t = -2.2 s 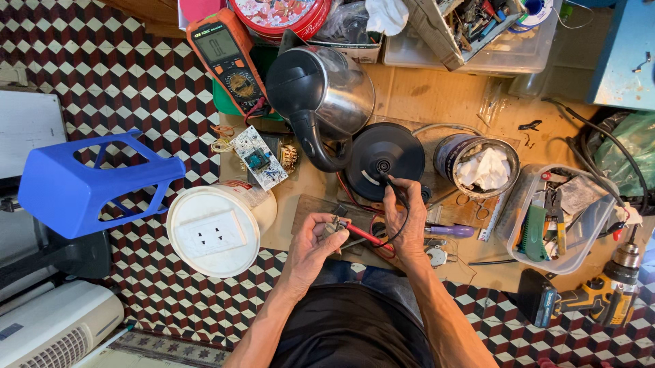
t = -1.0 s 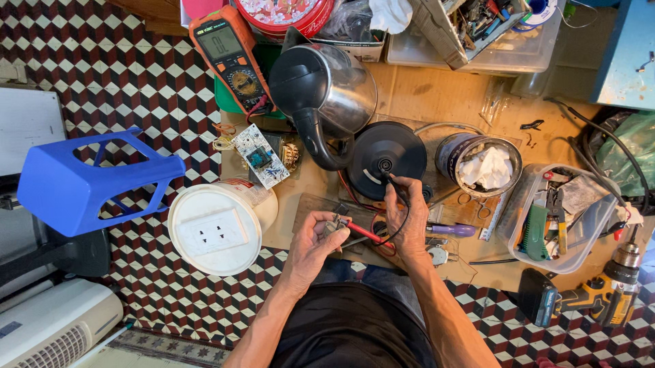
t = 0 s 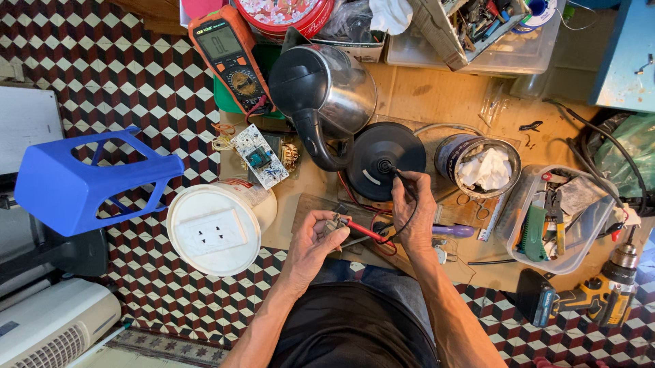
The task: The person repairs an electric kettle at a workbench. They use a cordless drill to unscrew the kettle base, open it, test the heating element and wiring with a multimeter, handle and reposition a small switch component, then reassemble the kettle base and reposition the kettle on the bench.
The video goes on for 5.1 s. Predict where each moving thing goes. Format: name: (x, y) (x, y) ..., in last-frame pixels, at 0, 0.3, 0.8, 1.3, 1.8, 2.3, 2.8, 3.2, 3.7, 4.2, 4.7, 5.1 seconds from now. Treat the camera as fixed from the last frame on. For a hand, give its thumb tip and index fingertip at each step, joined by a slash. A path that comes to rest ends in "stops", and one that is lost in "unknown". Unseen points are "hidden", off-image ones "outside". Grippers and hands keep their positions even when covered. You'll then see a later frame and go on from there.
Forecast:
beige power plug with cord: (333, 225) (333, 224) (335, 224) (334, 223) (334, 224) (327, 214) (328, 212) (340, 214) (335, 210) (334, 209) (338, 207) (346, 216)
red multimeter probe: (363, 231) (364, 230) (366, 231) (365, 229) (367, 230) (363, 216) (366, 214) (381, 222) (377, 214) (377, 214) (381, 215) (386, 225)
black multimeter probe: (403, 179) (404, 179) (406, 179) (406, 177) (408, 176) (405, 164) (407, 163) (389, 205) (384, 200) (384, 201) (390, 202) (392, 205)
left hand: (344, 230)/(339, 219) (345, 230)/(339, 219) (345, 230)/(340, 219) (344, 230)/(339, 218) (345, 230)/(340, 219) (344, 216)/(337, 204) (345, 211)/(337, 201) (355, 220)/(348, 203) (353, 212)/(345, 198) (350, 211)/(345, 198) (354, 215)/(350, 197) (363, 227)/(358, 206)
right hand: (396, 180)/(404, 175) (398, 180)/(404, 176) (397, 177)/(405, 174) (399, 176)/(406, 173) (401, 176)/(405, 173) (399, 165)/(403, 162) (398, 162)/(405, 157) (398, 208)/(393, 203) (390, 204)/(387, 199) (389, 203)/(385, 201) (401, 203)/(396, 200) (405, 206)/(400, 205)

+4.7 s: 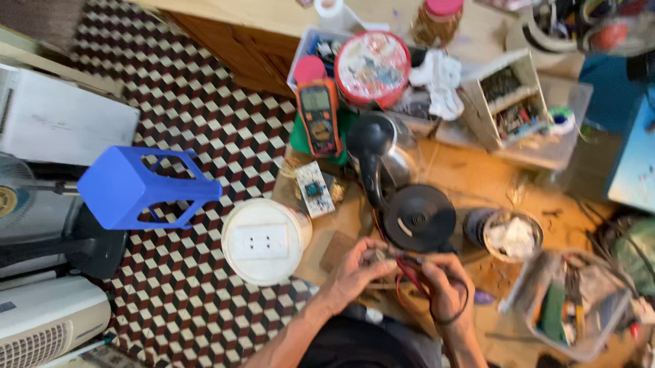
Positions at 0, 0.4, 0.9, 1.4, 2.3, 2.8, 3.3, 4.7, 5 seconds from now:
beige power plug with cord: (375, 256) (381, 265) (383, 262) (382, 254) (465, 315) (473, 327) (474, 319) (474, 307) (475, 306)
red multimeter probe: (409, 273) (415, 282) (419, 279) (429, 276) (492, 315) (497, 326) hidden hidden hidden
black multimeter probe: (420, 263) (423, 265) (447, 263) outside (498, 309) (493, 316) (489, 306) (503, 303) (504, 304)
left hand: (390, 265)/(386, 250) (396, 277)/(391, 259) (397, 273)/(393, 256) (393, 267)/(393, 246) (494, 340)/(474, 301) (506, 351)/(481, 309) (509, 339)/(477, 303) (504, 322)/(486, 295) (505, 322)/(485, 294)
right hand: (431, 266)/(425, 262) (435, 268)/(430, 267) (457, 278)/(456, 268) outside (508, 322)/(485, 300) (505, 330)/(486, 308) (496, 321)/(483, 300) (494, 314)/(490, 297) (493, 316)/(490, 297)

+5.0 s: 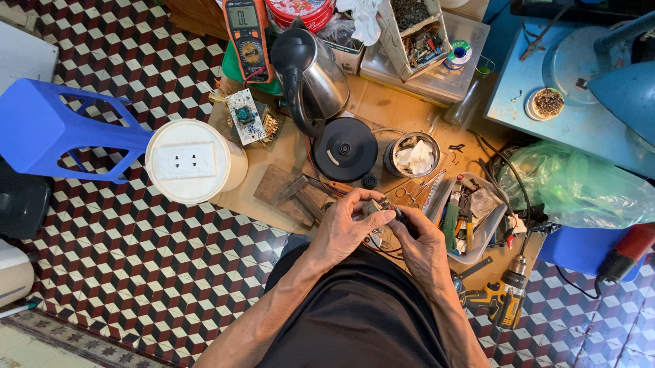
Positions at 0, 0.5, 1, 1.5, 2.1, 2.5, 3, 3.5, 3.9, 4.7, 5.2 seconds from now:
beige power plug with cord: (370, 208) (369, 208) (368, 203) (361, 190) (336, 177) (331, 180) (337, 185) (337, 177) (339, 177) (356, 194) (393, 189)
red multimeter probe: hidden (392, 211) hidden hidden (381, 181) (357, 181) (356, 178) (360, 169) (361, 170) (363, 209) (404, 221)
black multimeter probe: (399, 214) (395, 207) (391, 202) (385, 187) (391, 184) (380, 174) (365, 170) (366, 162) (367, 163) (379, 222) (400, 232)
left hand: (390, 215)/(382, 200) (389, 217)/(381, 199) (387, 212)/(378, 195) (381, 196)/(371, 183) (360, 172)/(352, 163) (357, 175)/(352, 173) (359, 183)/(352, 177) (356, 174)/(347, 172) (360, 175)/(351, 173) (383, 198)/(375, 192) (409, 202)/(411, 178)
right hand: (389, 222)/(390, 210) (393, 215)/(389, 200) (395, 211)/(390, 196) (390, 196)/(385, 183) (376, 188)/(377, 185) (385, 176)/(375, 166) (372, 174)/(363, 162) (375, 163)/(366, 154) (376, 164)/(368, 155) (365, 224)/(366, 220) (421, 237)/(431, 231)

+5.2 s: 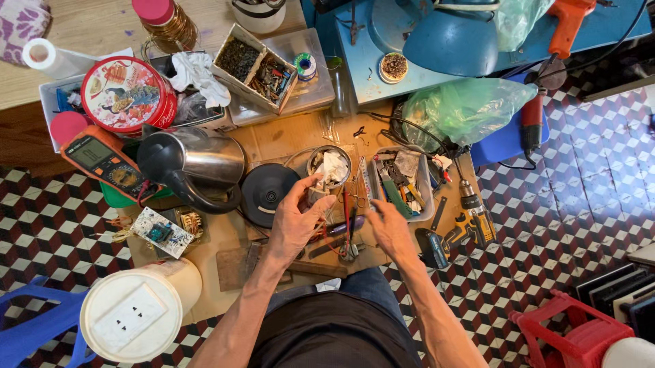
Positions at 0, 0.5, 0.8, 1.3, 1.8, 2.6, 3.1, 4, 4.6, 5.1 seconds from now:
beige power plug with cord: (315, 196) (349, 152) (360, 151) (360, 152) (359, 156) (359, 157) stops
green utility knife: (395, 196) (384, 192) (411, 188) (392, 160) (393, 162) (394, 160) (394, 161) (393, 165) stops
left hand: (333, 199)/(324, 177) (358, 145)/(353, 133) (372, 150)/(360, 135) (369, 158)/(359, 134) (370, 163)/(357, 138) (366, 165)/(355, 141) (362, 166)/(354, 143) (365, 166)/(350, 155) (371, 170)/(356, 152) (368, 170)/(353, 153)
right hand: (370, 212)/(375, 201) (381, 197)/(392, 188) (405, 196)/(412, 179) (392, 163)/(382, 155) (390, 162)/(383, 152) (387, 165)/(379, 147) (390, 168)/(381, 151) (392, 167)/(382, 156) (387, 174)/(379, 163) (385, 173)/(378, 161)

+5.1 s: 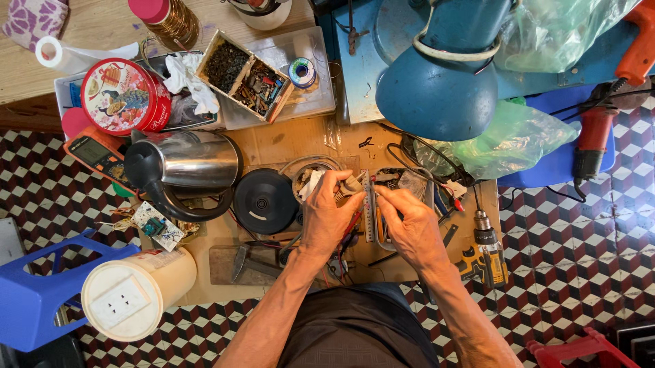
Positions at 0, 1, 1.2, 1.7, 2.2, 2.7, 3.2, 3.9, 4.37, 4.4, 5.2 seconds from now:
beige power plug with cord: (351, 185) (346, 187) (347, 189) (346, 189) (368, 195) (373, 214) (375, 214) (364, 205) (360, 198) (360, 198) (293, 200)
green utility knife: (389, 200) (380, 198) (382, 197) (405, 190) (399, 191) hidden hidden hidden hidden hidden (407, 222)
left hand: (363, 195)/(348, 174) (332, 172)/(350, 192) (335, 172)/(353, 203) (332, 176)/(357, 189) (371, 210)/(366, 182) (378, 232)/(379, 196) (382, 233)/(380, 198) (373, 220)/(360, 194) (373, 214)/(350, 191) (373, 214)/(349, 190) (303, 200)/(307, 186)
right hand: (379, 203)/(376, 187) (374, 198)/(369, 182) (378, 197)/(372, 181) (400, 193)/(397, 181) (394, 196)/(385, 182) (392, 225)/(390, 206) (393, 226)/(394, 209) (383, 209)/(385, 200) (386, 203)/(381, 197) (387, 203)/(381, 197) (438, 224)/(439, 217)

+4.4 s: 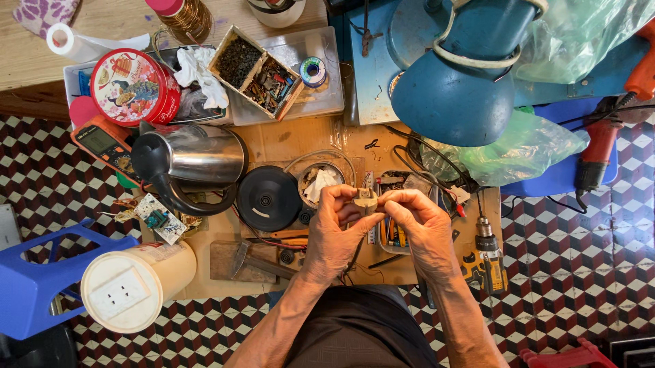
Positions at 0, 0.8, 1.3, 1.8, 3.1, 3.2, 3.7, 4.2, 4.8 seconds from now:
beige power plug with cord: (366, 201) (299, 200) (277, 208) (279, 193) (361, 190) (359, 193) (353, 224) (359, 237) (361, 241)
orange-handled pliers: (384, 231) (384, 231) (384, 231) (386, 204) (356, 279) (352, 271) (353, 272) (358, 278) (358, 281)
left hand: (378, 218)/(355, 193) (309, 200)/(313, 187) (276, 207)/(282, 188) (255, 183)/(292, 171) (345, 161)/(374, 194) (348, 165)/(375, 200) (341, 187)/(371, 227) (353, 199)/(376, 245) (361, 204)/(373, 248)
right hand: (393, 207)/(387, 201) (440, 230)/(441, 223) (414, 235)/(428, 220) (379, 212)/(386, 212) (360, 262)/(343, 274) (357, 256)/(341, 272) (359, 267)/(349, 285) (352, 273)/(348, 291) (354, 276)/(351, 298)

